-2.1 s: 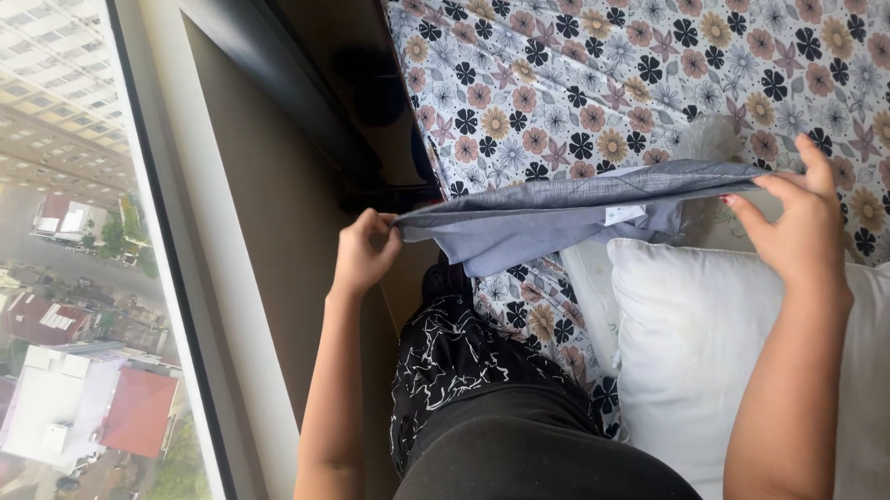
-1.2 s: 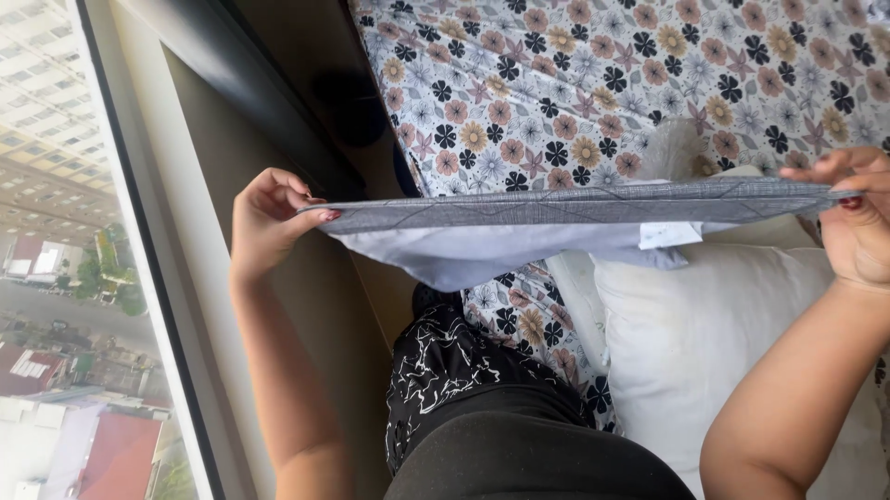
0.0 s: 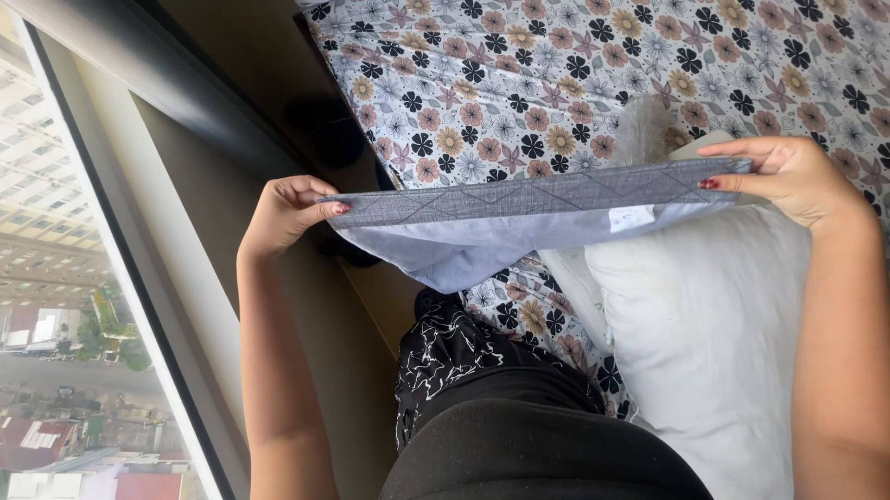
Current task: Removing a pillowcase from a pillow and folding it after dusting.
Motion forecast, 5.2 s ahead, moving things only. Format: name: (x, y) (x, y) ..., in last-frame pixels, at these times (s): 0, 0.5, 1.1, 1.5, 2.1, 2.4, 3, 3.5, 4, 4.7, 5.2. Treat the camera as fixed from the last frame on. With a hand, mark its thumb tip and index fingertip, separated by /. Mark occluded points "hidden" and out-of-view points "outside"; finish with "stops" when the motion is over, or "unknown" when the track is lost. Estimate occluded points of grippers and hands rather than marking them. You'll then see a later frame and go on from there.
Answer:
light blue pillowcase with gray trim: (528, 222) (512, 200) (540, 32) (494, 192) (502, 255) (499, 238) (500, 218) (504, 216) (517, 214) (533, 205) (540, 194)
left hand: (340, 203)/(338, 199) (373, 149)/(364, 144) (358, 159)/(350, 141) (353, 279)/(351, 278) (310, 323)/(306, 315) (357, 273)/(358, 271) (420, 255)/(420, 257) (405, 222)/(409, 218) (424, 201)/(427, 194) (364, 155)/(365, 142) (320, 161)/(302, 129)
right hand: (714, 189)/(698, 159) (654, 144)/(652, 128) (705, 143)/(700, 137) (641, 275)/(634, 265) (807, 339)/(785, 331) (687, 295)/(678, 282) (543, 232)/(550, 235) (555, 220)/(557, 224) (581, 234)/(583, 240) (726, 207)/(723, 214) (791, 190)/(762, 196)

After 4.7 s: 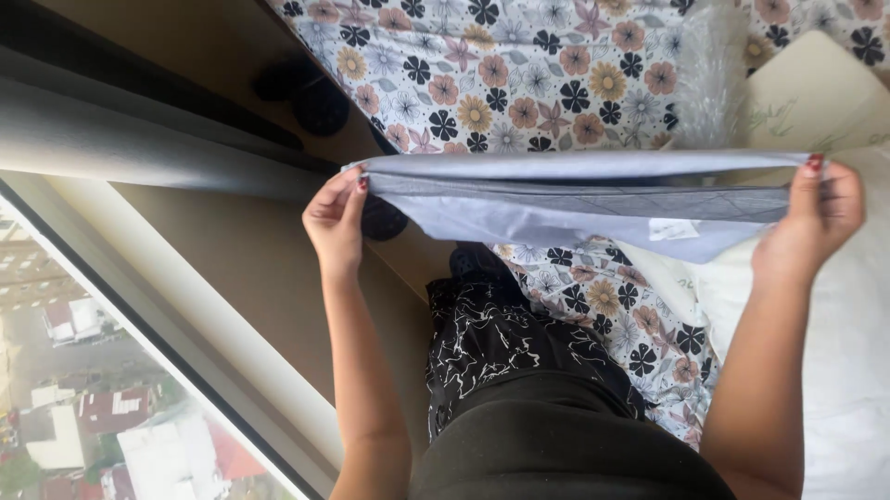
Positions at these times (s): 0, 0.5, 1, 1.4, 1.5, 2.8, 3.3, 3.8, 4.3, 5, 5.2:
light blue pillowcase with gray trim: (570, 206) (585, 207) (611, 239) (624, 248) (619, 242) (577, 223) (581, 234) (586, 234) (606, 181) (518, 224) (500, 171)
left hand: (363, 184)/(360, 169) (318, 223)/(287, 191) (383, 248)/(379, 219) (405, 243)/(406, 213) (408, 238)/(411, 209) (395, 203)/(397, 190) (384, 213)/(394, 203) (371, 204)/(375, 203) (330, 191)/(344, 170) (358, 259)/(367, 252) (295, 184)/(299, 175)
right hand: (806, 166)/(803, 174) outside/(859, 150) (866, 166)/(864, 138) (816, 233)/(825, 187) (808, 223)/(812, 185) (754, 184)/(755, 172) (780, 173)/(786, 161) (770, 183)/(776, 163) outside (684, 214)/(676, 212) (735, 101)/(735, 101)

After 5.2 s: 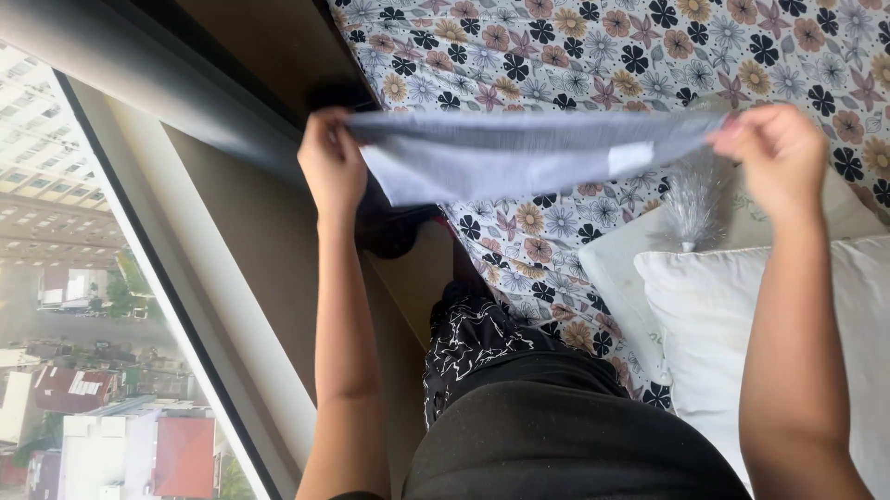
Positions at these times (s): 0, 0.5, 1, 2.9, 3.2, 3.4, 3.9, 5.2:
light blue pillowcase with gray trim: (521, 153) (554, 146) (565, 169) (516, 112) outside (553, 81) (503, 201) (518, 151)
left hand: (339, 128)/(344, 120) (418, 229)/(425, 205) (511, 273)/(523, 253) outside/(329, 32) outside (367, 129)/(371, 125) (417, 296)/(420, 293) (437, 99)/(438, 113)
right hand: (739, 132)/(740, 131) (740, 178)/(747, 169) (519, 289)/(522, 236) (737, 20)/(750, 14) outside (768, 136)/(761, 150) (591, 319)/(589, 313) (612, 101)/(613, 96)

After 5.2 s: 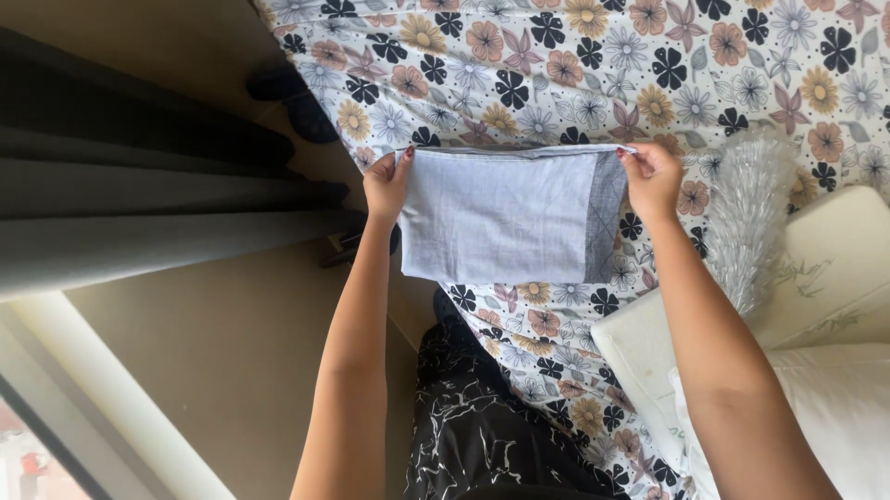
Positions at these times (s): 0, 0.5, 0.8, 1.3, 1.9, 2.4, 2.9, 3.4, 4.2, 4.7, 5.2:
light blue pillowcase with gray trim: (508, 215) (515, 200) (518, 195) (515, 196) (526, 214) (559, 372) (571, 348) (543, 323) (562, 278) (547, 232) (552, 222)
left hand: (407, 153)/(409, 166) (418, 231)/(418, 230) (428, 254)/(414, 247) (432, 249)/(432, 250) (492, 246)/(463, 234) (535, 401)/(551, 368) (464, 390)/(489, 353) (480, 414)/(498, 396) (503, 288)/(500, 281) (496, 256)/(477, 264) (501, 251)/(484, 252)
right hand: (622, 154)/(623, 148) (596, 235)/(622, 223) (600, 250)/(621, 241) (608, 249)/(614, 244) (579, 204)/(585, 170) (575, 326)/(543, 257) (676, 306)/(679, 275) (611, 391)/(597, 393) (637, 300)/(634, 286) (600, 244)/(618, 225) (607, 233)/(608, 231)

